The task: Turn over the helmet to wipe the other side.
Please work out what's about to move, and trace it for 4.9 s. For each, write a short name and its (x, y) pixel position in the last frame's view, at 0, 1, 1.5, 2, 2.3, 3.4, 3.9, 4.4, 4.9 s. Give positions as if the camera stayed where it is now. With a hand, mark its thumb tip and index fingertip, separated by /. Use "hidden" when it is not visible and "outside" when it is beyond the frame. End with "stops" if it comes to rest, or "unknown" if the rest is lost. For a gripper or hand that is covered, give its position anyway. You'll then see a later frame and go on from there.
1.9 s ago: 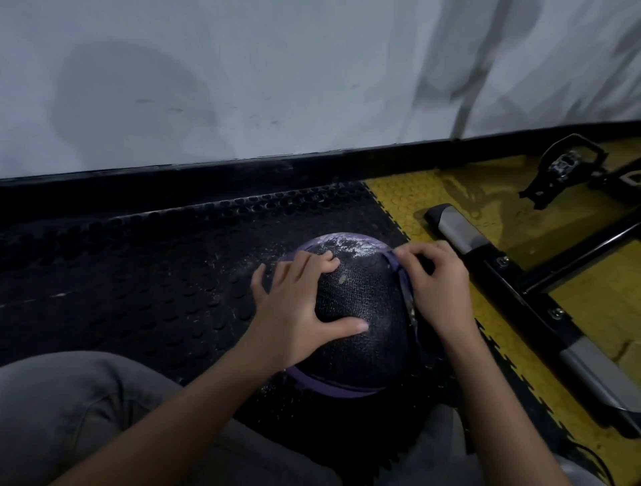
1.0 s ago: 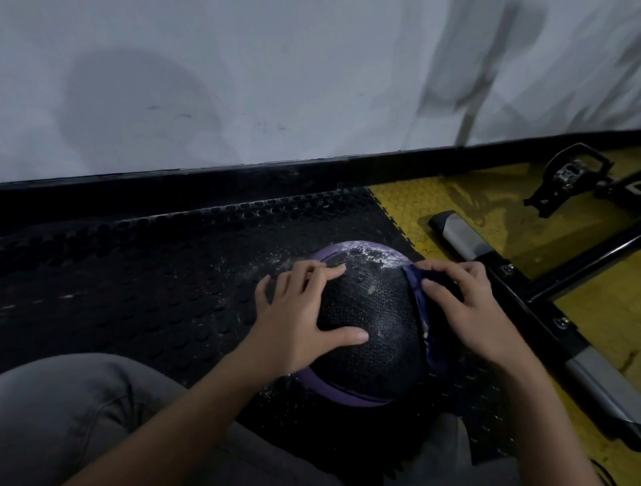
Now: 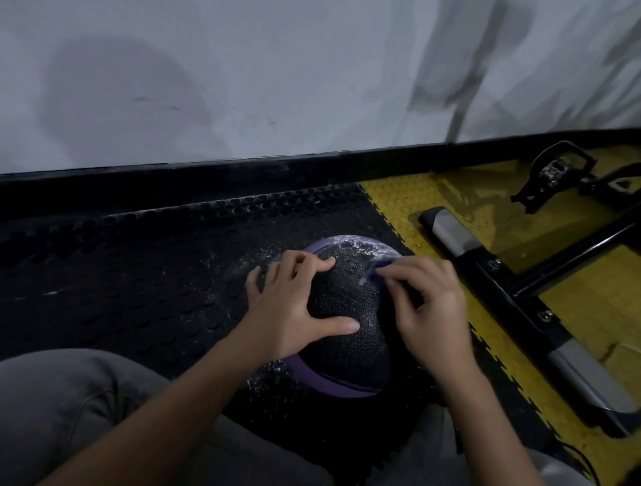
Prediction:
black and purple medicine ball: (346, 316) (331, 315) (331, 318) (338, 327) (345, 333) (347, 333) (344, 330) (340, 326) (335, 322)
dark blue cloth: (386, 283) (383, 286) (405, 288) (400, 290) (417, 286) (414, 284) (419, 290) (416, 295) (389, 283)
left hand: (360, 324)/(338, 256) (348, 283)/(305, 257) (349, 298)/(305, 251) (370, 331)/(317, 261) (372, 343)/(330, 267) (375, 339)/(337, 269) (371, 324)/(332, 257) (363, 311)/(326, 255) (354, 299)/(319, 250)
right hand: (386, 279)/(373, 272) (385, 271)/(376, 266) (404, 264)/(394, 259) (387, 266)/(377, 266) (410, 266)/(399, 265) (408, 261)/(397, 260) (418, 267)/(406, 262) (414, 272)/(400, 268) (393, 275)/(379, 271)

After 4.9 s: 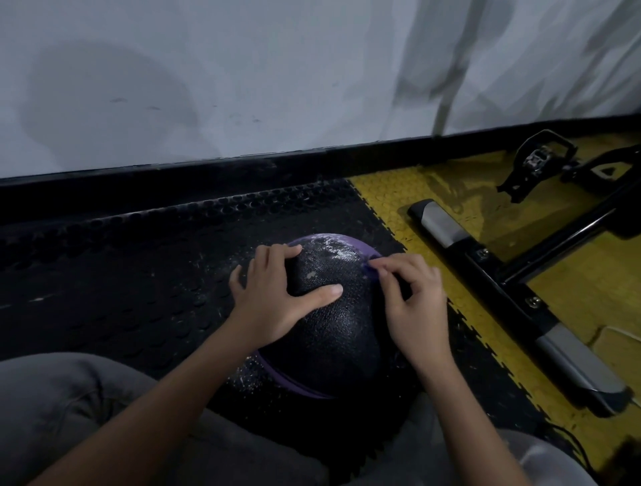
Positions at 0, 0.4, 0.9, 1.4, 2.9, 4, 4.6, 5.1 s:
black and purple medicine ball: (322, 316) (324, 313) (322, 312) (325, 315) (331, 323) (334, 326) (337, 328) (333, 332)
dark blue cloth: (375, 275) (389, 280) (391, 279) (389, 278) (377, 279) (409, 294) (420, 320) (421, 329)
left hand: (339, 291)/(306, 245) (340, 290)/(310, 244) (349, 289)/(311, 244) (358, 295)/(316, 247) (350, 310)/(319, 260) (351, 312)/(328, 267) (305, 261)/(305, 293) (294, 273)/(312, 285)
right hand: (379, 266)/(364, 264) (395, 260)/(384, 259) (397, 259)/(384, 258) (393, 259)/(382, 257) (381, 268)/(368, 264) (407, 257)/(397, 253) (419, 285)/(407, 300) (413, 294)/(402, 304)

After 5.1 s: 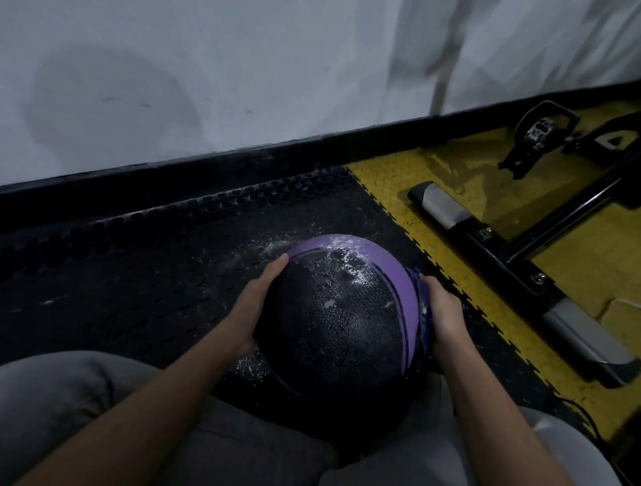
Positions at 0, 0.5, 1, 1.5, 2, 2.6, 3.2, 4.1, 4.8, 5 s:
black and purple medicine ball: (337, 318) (329, 300) (324, 292) (325, 296) (330, 307) (325, 299) (326, 294) stops
dark blue cloth: (424, 311) (412, 294) (382, 257) (395, 260) (391, 254) (370, 269) (378, 266) (380, 259) (373, 262) (356, 277)
left hand: (294, 261)/(312, 273) (298, 246)/(289, 256) (335, 283)/(304, 229) (340, 301)/(310, 248) (339, 300)/(319, 233) (341, 286)/(306, 229) (338, 286)/(307, 227) (338, 289)/(306, 232) (336, 301)/(309, 231) (337, 299)/(308, 229)
right hand: (414, 276)/(404, 286) (415, 256)/(403, 264) (381, 250)/(382, 244) (390, 230)/(388, 225) (385, 240)/(383, 229) (371, 265)/(365, 253) (379, 249)/(371, 246) (379, 242)/(371, 238) (373, 251)/(366, 246) (359, 265)/(350, 258)

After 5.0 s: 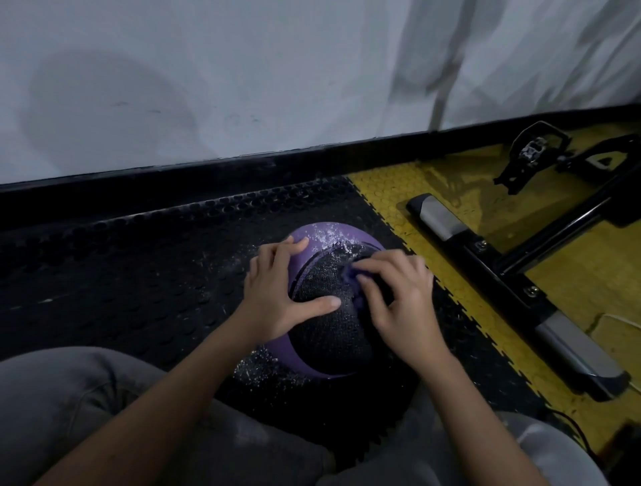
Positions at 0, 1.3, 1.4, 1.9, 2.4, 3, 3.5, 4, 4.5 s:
black and purple medicine ball: (329, 300) (325, 299) (326, 298) (328, 298) (331, 302) (330, 299) (329, 298) (338, 298) (342, 300)
dark blue cloth: (357, 284) (345, 281) (361, 275) (364, 277) (372, 264) (325, 295) (342, 282) (361, 292) (392, 284)
left hand: (338, 304)/(311, 236) (343, 301)/(309, 237) (350, 299)/(312, 236) (339, 300)/(310, 238) (346, 320)/(317, 248) (344, 330)/(312, 249) (356, 327)/(323, 253) (366, 328)/(334, 253) (373, 338)/(342, 260)
right hand: (360, 273)/(352, 266) (346, 281)/(344, 269) (364, 257)/(361, 248) (366, 254)/(361, 247) (369, 255)/(366, 249) (329, 286)/(326, 277) (343, 273)/(339, 264) (353, 269)/(350, 258) (384, 251)/(382, 245)

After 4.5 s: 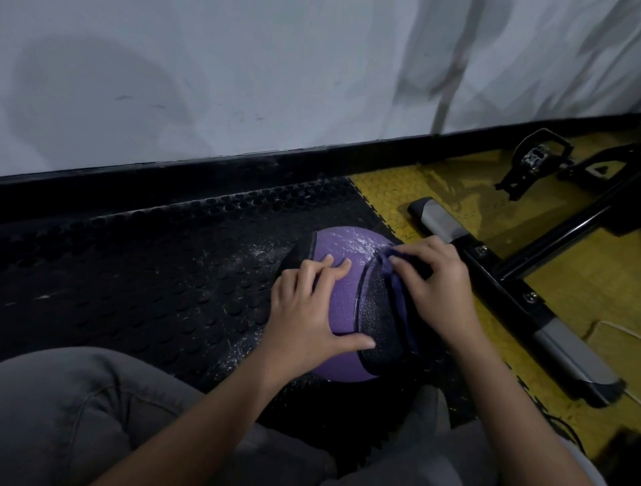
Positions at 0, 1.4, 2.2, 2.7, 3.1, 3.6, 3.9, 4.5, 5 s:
black and purple medicine ball: (348, 304) (350, 317) (353, 320) (349, 319) (349, 321) (346, 320) (349, 319) (345, 320) (343, 321)
dark blue cloth: (398, 289) (397, 287) (408, 287) (379, 287) (389, 282) (371, 295) (400, 281) (375, 285) (356, 285)
left hand: (380, 343)/(348, 263) (346, 306)/(325, 269) (353, 313)/(326, 272) (350, 310)/(322, 271) (351, 312)/(323, 270) (350, 311)/(323, 270) (359, 315)/(331, 269) (355, 317)/(326, 271) (355, 317)/(325, 273)
right hand: (391, 255)/(388, 249) (395, 277)/(390, 270) (401, 275)/(397, 268) (378, 286)/(374, 278) (388, 280)/(382, 270) (369, 293)/(367, 284) (397, 270)/(394, 263) (373, 283)/(371, 273) (351, 279)/(349, 270)

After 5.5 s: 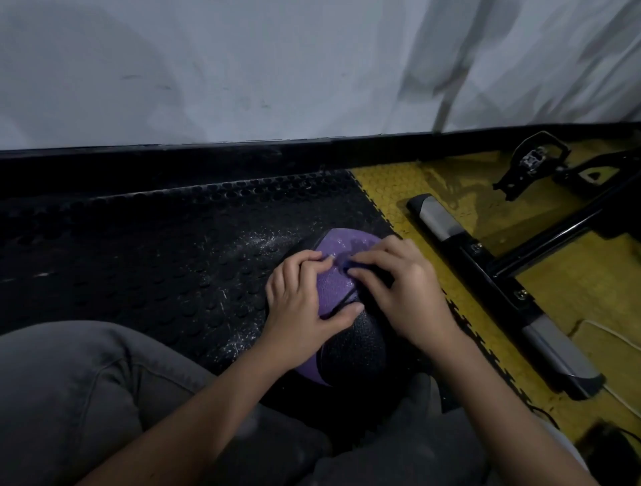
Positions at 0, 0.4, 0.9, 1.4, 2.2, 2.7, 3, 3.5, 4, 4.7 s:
dark blue cloth: (356, 269) (350, 274) (351, 288) (351, 292) (374, 277) (362, 284) (384, 270) (404, 291) (407, 265) (392, 260)
left hand: (359, 303)/(329, 262) (360, 301)/(331, 259) (361, 318)/(334, 255) (362, 327)/(341, 252) (379, 317)/(348, 255) (373, 320)/(345, 256) (379, 318)/(349, 252) (379, 316)/(348, 255) (357, 301)/(346, 267) (371, 306)/(337, 245)
right hand: (352, 268)/(350, 256) (348, 273)/(348, 261) (344, 289)/(343, 277) (348, 293)/(346, 282) (367, 274)/(369, 264) (359, 281)/(361, 271) (376, 266)/(380, 254) (401, 255)/(402, 247) (392, 245)/(393, 229) (374, 264)/(378, 251)

